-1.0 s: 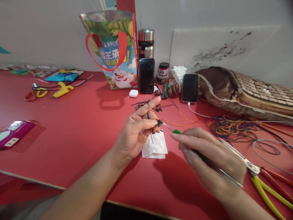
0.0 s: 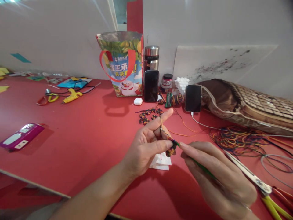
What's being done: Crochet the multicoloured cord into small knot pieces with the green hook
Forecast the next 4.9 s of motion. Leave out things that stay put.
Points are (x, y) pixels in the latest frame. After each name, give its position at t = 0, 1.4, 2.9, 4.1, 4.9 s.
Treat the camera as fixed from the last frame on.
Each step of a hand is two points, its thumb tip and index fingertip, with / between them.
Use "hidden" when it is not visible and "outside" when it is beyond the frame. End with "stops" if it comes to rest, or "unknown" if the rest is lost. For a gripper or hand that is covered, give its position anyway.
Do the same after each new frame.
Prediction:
green-handled crochet hook: (202, 167) (206, 163) (206, 167) (208, 160) (201, 159)
multicoloured crochet piece with trailing cord: (172, 147) (166, 141) (170, 140) (175, 141) (175, 142)
left hand: (177, 143)/(173, 110) (170, 136)/(167, 108) (172, 131)/(167, 108) (178, 135)/(171, 111) (179, 138)/(169, 110)
right hand: (186, 159)/(176, 147) (186, 157)/(183, 144) (187, 154)/(179, 149) (188, 151)/(184, 138) (182, 149)/(176, 142)

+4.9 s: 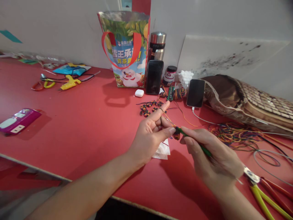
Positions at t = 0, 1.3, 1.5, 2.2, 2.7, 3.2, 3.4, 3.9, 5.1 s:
green-handled crochet hook: (201, 148) (200, 144) (202, 145) (207, 150) (207, 150) (207, 151) (208, 152) (208, 152) (210, 148)
multicoloured crochet piece with trailing cord: (176, 133) (174, 133) (172, 130) (172, 127) (170, 126) (168, 124) (169, 124) (166, 124) (162, 127)
left hand: (182, 128)/(172, 101) (179, 127)/(174, 103) (175, 124)/(171, 102) (174, 121)/(169, 100) (173, 121)/(168, 98) (171, 120)/(168, 95) (173, 119)/(170, 95) (171, 121)/(170, 97) (167, 130)/(176, 106)
right hand: (183, 139)/(178, 132) (190, 144)/(187, 130) (189, 145)/(188, 132) (188, 143)/(189, 129) (187, 145)/(190, 130) (187, 144)/(187, 129) (188, 145)/(189, 130) (187, 145)/(185, 132) (193, 146)/(186, 136)

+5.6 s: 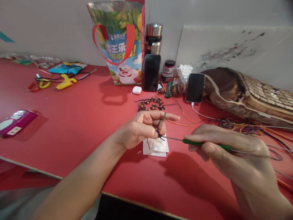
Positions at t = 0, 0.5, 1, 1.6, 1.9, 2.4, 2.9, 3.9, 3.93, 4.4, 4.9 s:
green-handled crochet hook: (207, 145) (204, 141) (199, 126) (196, 127) (196, 128) (190, 136) (188, 136) (200, 140) (200, 140) (202, 141) (205, 142)
multicoloured crochet piece with trailing cord: (158, 134) (162, 137) (170, 123) (166, 124) (169, 125) (173, 126) (171, 125) (167, 128) (167, 128) (165, 127) (160, 127)
left hand: (161, 140)/(180, 124) (163, 146)/(187, 126) (176, 123)/(172, 101) (175, 125)/(171, 102) (177, 126)/(170, 104) (182, 123)/(172, 104) (182, 124)/(170, 101) (174, 127)/(176, 102) (173, 127)/(176, 102) (171, 127)/(176, 100) (164, 127)/(176, 104)
right hand: (196, 146)/(187, 138) (208, 139)/(194, 138) (202, 118)/(189, 120) (200, 121)/(188, 120) (200, 121)/(188, 121) (181, 135)/(178, 120) (179, 134)/(173, 122) (200, 142)/(187, 127) (200, 142)/(187, 127) (201, 143)/(189, 128) (204, 143)/(191, 129)

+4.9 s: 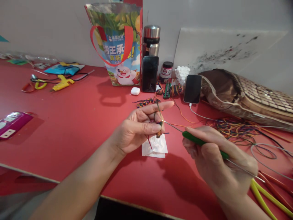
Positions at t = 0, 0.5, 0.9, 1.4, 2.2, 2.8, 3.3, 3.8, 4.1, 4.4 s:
green-handled crochet hook: (203, 144) (208, 145) (206, 139) (196, 130) (194, 131) (190, 128) (191, 127) (188, 128) (189, 127) (191, 131)
multicoloured crochet piece with trailing cord: (159, 129) (159, 131) (163, 137) (167, 134) (173, 132) (173, 132) (174, 132) (174, 131) (175, 131) (177, 131)
left hand: (163, 128)/(175, 106) (161, 132)/(178, 112) (168, 136)/(180, 116) (179, 134)/(175, 116) (182, 139)/(177, 118) (182, 137)/(175, 119) (177, 132)/(174, 120) (174, 130)/(173, 119) (173, 128)/(172, 119) (179, 128)/(172, 117)
right hand: (202, 145)/(189, 130) (203, 142)/(196, 133) (209, 134)/(194, 132) (197, 120)/(187, 126) (177, 125)/(176, 122) (176, 126)/(175, 124) (179, 126)/(176, 124) (177, 131)/(173, 124) (180, 125)/(175, 123) (184, 119)/(170, 120)

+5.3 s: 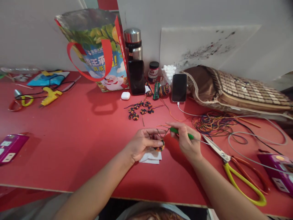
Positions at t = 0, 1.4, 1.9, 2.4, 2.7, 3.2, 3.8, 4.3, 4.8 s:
green-handled crochet hook: (182, 134) (174, 131) stops
multicoloured crochet piece with trailing cord: (160, 145) (164, 134) (167, 138) (167, 141) (166, 142) (167, 139) (165, 143) (163, 141) (166, 137)
left hand: (167, 147)/(166, 133) (163, 135)/(163, 125) (168, 143)/(169, 137) (155, 145)/(160, 152) (152, 145)/(157, 153) (136, 131)/(139, 127) (167, 142)/(163, 144) (164, 138)/(160, 140) (169, 141)/(162, 142)
right hand: (180, 124)/(166, 124) (162, 135)/(163, 135) (166, 139)/(165, 140) (166, 140)/(167, 143) (166, 141)/(166, 142) (167, 137)/(165, 140) (164, 148)/(162, 153) (165, 144)/(164, 144) (168, 141)/(169, 143)

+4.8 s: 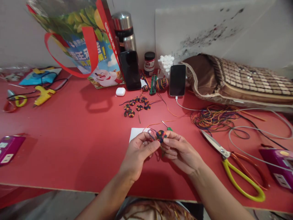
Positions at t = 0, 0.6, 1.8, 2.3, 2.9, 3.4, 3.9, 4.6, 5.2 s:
multicoloured crochet piece with trailing cord: (161, 136) (164, 135) (162, 139) (161, 146) (158, 139) (161, 142) (160, 142) (161, 143) (160, 141)
left hand: (162, 141)/(157, 140) (152, 135)/(149, 132) (159, 137)/(153, 139) (164, 140)/(155, 143) (158, 138)/(151, 136) (159, 141)/(152, 135) (162, 143)/(155, 143) (162, 142)/(156, 142) (158, 137)/(156, 140)
right hand: (162, 140)/(164, 141) (166, 137)/(174, 145) (164, 137)/(165, 142) (162, 140)/(164, 145) (161, 141)/(164, 143) (165, 135)/(166, 141) (163, 138)/(165, 142) (162, 139)/(164, 143) (162, 142)/(164, 145)

